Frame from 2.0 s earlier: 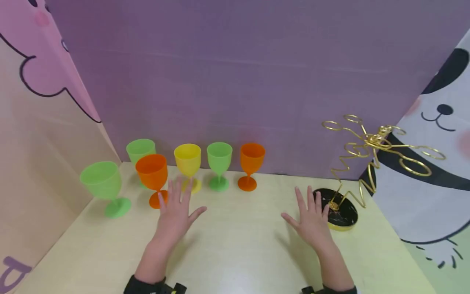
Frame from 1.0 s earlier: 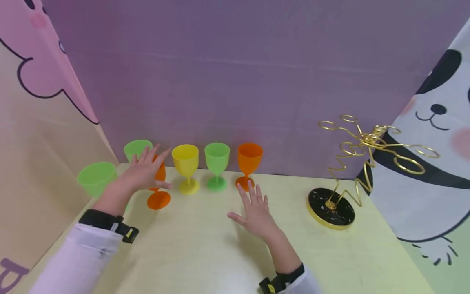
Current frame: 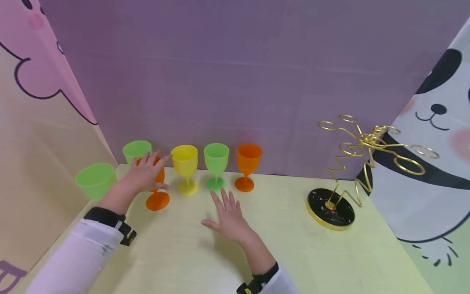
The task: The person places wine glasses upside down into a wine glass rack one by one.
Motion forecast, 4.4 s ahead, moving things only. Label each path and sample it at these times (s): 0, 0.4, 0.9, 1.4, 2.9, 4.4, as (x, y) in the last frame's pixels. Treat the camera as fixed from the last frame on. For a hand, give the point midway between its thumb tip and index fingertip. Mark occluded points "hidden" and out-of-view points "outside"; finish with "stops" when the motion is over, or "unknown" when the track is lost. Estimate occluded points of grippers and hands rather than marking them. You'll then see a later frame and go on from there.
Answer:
orange plastic wine glass: (156, 178) (156, 178) (155, 178) (153, 182) (191, 183) (212, 187)
left hand: (171, 171) (167, 170) (165, 171) (161, 173) (174, 172) (202, 183)

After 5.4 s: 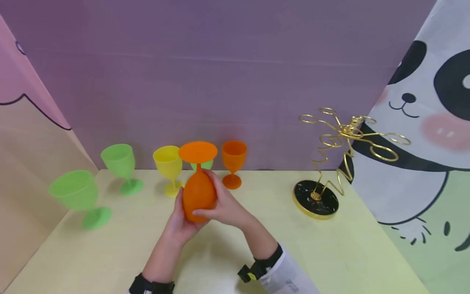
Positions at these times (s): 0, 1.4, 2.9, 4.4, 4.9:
orange plastic wine glass: (199, 187) (207, 182) (272, 154) (310, 152) (313, 156)
left hand: (191, 186) (200, 181) (97, 163) (93, 178) (84, 178)
right hand: (198, 188) (205, 183) (272, 154) (311, 151) (314, 154)

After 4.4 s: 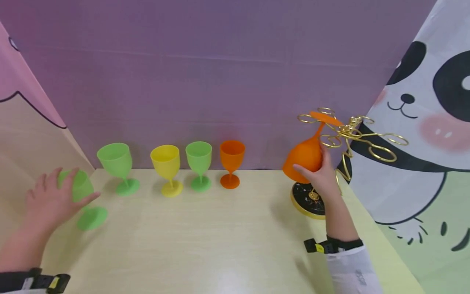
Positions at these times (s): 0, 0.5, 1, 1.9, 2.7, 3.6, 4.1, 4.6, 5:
orange plastic wine glass: (308, 152) (311, 156) (313, 159) (314, 167) (312, 171) stops
left hand: (89, 178) (80, 177) (81, 177) (91, 175) stops
right hand: (309, 151) (313, 154) (315, 158) (314, 165) (311, 171) (312, 175) (321, 171) (338, 168) (358, 158)

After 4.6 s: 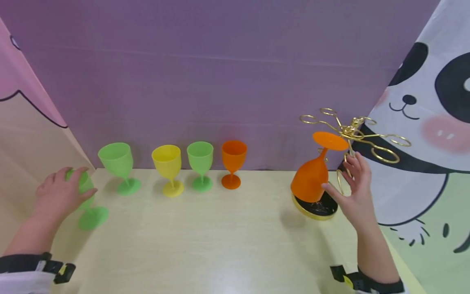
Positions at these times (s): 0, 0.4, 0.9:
right hand: (340, 169) (360, 158) (384, 114)

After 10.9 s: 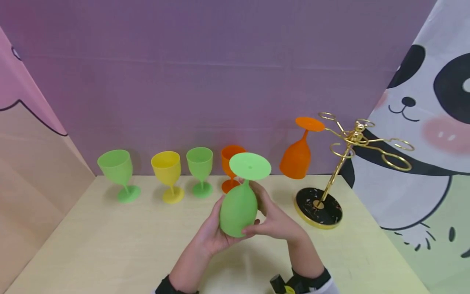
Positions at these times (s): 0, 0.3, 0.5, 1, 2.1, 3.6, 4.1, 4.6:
green plastic wine glass: (241, 202) (240, 202) (240, 201) (240, 202) (250, 191) (310, 164) (312, 168) (315, 170)
left hand: (237, 195) (238, 194) (238, 195) (237, 196) (217, 186) (132, 140) (137, 150) (136, 156)
right hand: (245, 204) (244, 204) (243, 203) (242, 203) (253, 192) (311, 164) (314, 168) (317, 170)

